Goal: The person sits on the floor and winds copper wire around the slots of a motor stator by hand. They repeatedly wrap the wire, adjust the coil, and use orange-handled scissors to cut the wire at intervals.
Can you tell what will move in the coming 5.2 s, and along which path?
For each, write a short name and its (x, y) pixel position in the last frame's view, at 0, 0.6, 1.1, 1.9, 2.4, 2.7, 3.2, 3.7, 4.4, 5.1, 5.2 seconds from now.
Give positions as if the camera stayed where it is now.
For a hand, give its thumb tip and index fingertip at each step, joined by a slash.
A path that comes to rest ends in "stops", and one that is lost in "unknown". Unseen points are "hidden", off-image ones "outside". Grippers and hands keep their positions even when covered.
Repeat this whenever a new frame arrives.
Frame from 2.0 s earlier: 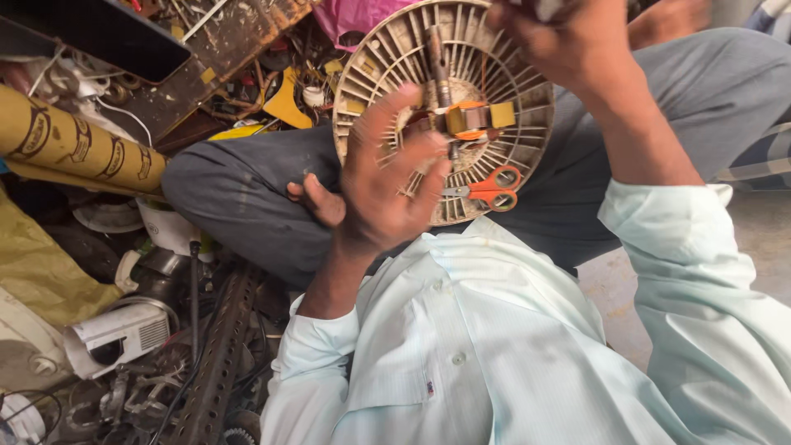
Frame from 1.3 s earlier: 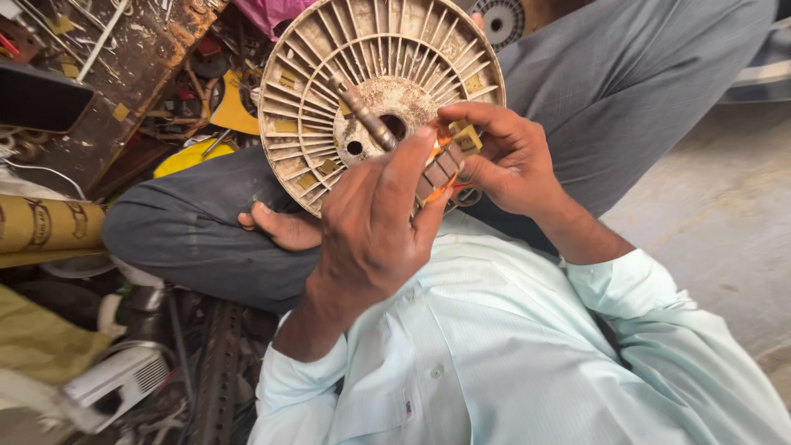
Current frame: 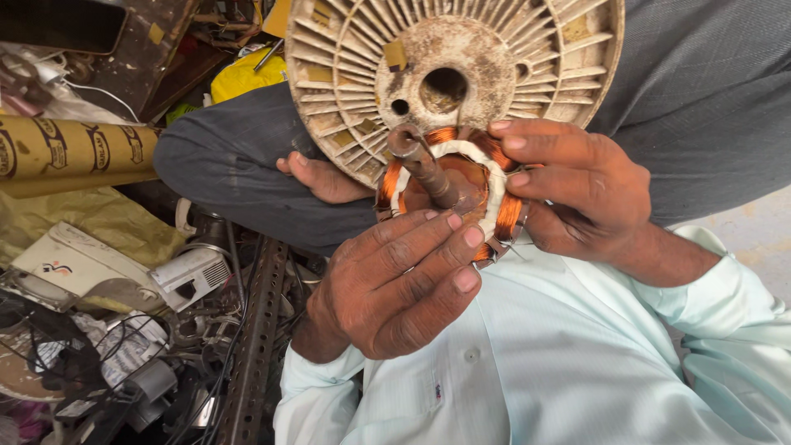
copper-wound motor stator with shaft: (447, 193) (411, 156) (434, 164) (455, 116) (364, 193) (302, 279) (315, 396) (409, 141) (442, 105) stops
left hand: (464, 282)/(469, 268) (399, 180)/(345, 108) (431, 173)/(416, 173) (435, 161)/(412, 132) (362, 213)/(312, 223) (302, 290)/(267, 326) (310, 407)/outside (403, 166)/(373, 157) (429, 143)/(398, 118) (441, 119)/(440, 105) (442, 41)/(443, 26)
right hand: (518, 182)/(515, 178) (455, 167)/(452, 115) (470, 145)/(466, 86) (532, 124)/(545, 45) (514, 195)/(422, 94) (459, 96)/outside (273, 119)/(202, 99) unknown

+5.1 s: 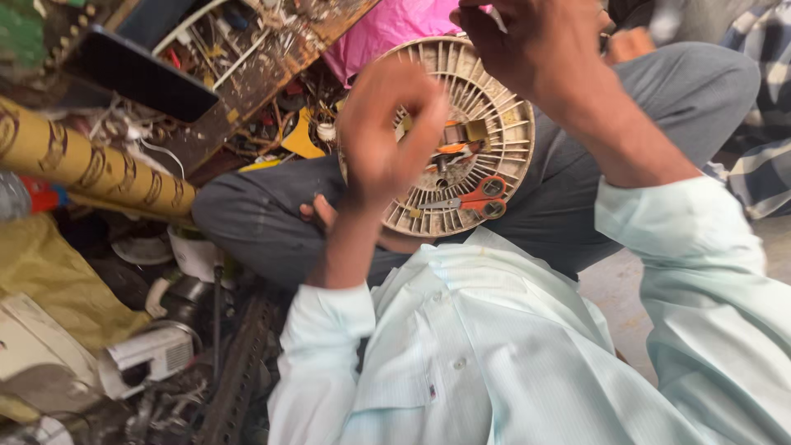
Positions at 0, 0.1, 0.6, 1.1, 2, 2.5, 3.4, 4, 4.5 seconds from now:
left hand: (448, 127)/(447, 120) (444, 101)/(443, 95) (454, 164)/(449, 153) (442, 149)/(443, 130) (450, 119)/(449, 107) (452, 167)/(448, 161) (454, 104)/(445, 92) (454, 106)/(445, 92) (456, 92)/(448, 83)
right hand: (473, 42)/(470, 36) (474, 90)/(469, 85) (471, 98)/(479, 82) (501, 196)/(491, 184) (469, 50)/(470, 40) (487, 82)/(499, 66) (463, 146)/(458, 128) (480, 120)/(485, 108) (469, 74)/(469, 57)

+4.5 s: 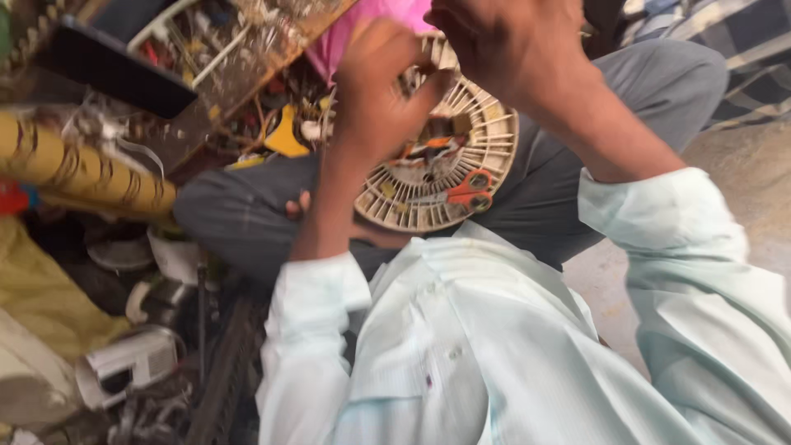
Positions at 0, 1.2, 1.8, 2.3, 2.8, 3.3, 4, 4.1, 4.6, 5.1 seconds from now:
left hand: (434, 92)/(426, 83) (433, 93)/(425, 87) (423, 88)/(428, 78) (444, 100)/(428, 91) (441, 135)/(435, 121) (451, 169)/(453, 161) (450, 175)/(449, 164) (446, 174)/(449, 161) (446, 162)/(439, 161) (439, 154)/(428, 133)
right hand: (446, 76)/(446, 59) (450, 111)/(445, 107) (448, 117)/(456, 105) (451, 77)/(451, 54) (458, 81)/(463, 77) (493, 147)/(481, 138) (542, 121)/(540, 108) (536, 127)/(534, 114) (469, 71)/(470, 61) (529, 142)/(539, 128)

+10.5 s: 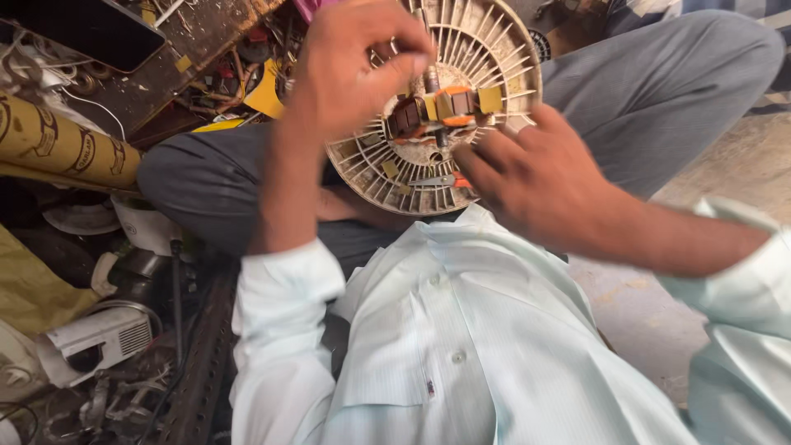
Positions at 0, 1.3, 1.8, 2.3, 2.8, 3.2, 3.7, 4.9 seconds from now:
copper-wound motor stator with shaft: (442, 109) (442, 109) (442, 109) (451, 103) (445, 104) (449, 85) (440, 112) (445, 106)
left hand: (429, 84)/(438, 68) (459, 45)/(446, 25) (459, 89)/(462, 82) (457, 142)/(467, 129) (470, 40)/(445, 26) (467, 132)/(472, 117) (456, 59)/(438, 47) (441, 130)/(454, 106)
right hand: (487, 177)/(471, 154) (476, 36)/(488, 26) (466, 5)/outside (529, 148)/(506, 127) (473, 8)/outside (546, 160)/(517, 131) (471, 27)/(477, 22) (505, 55)/(515, 6)

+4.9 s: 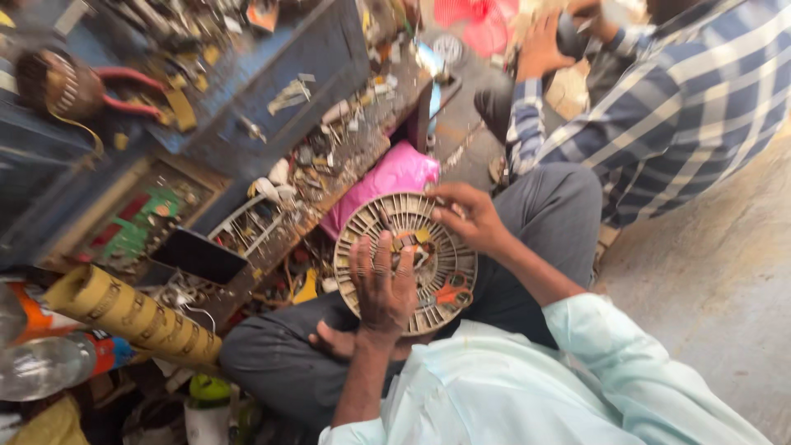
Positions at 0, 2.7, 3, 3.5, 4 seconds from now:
left hand: (410, 263)/(409, 246) (380, 240)/(379, 240) (400, 244)/(391, 237) (403, 260)/(395, 250) (397, 256)/(389, 250)

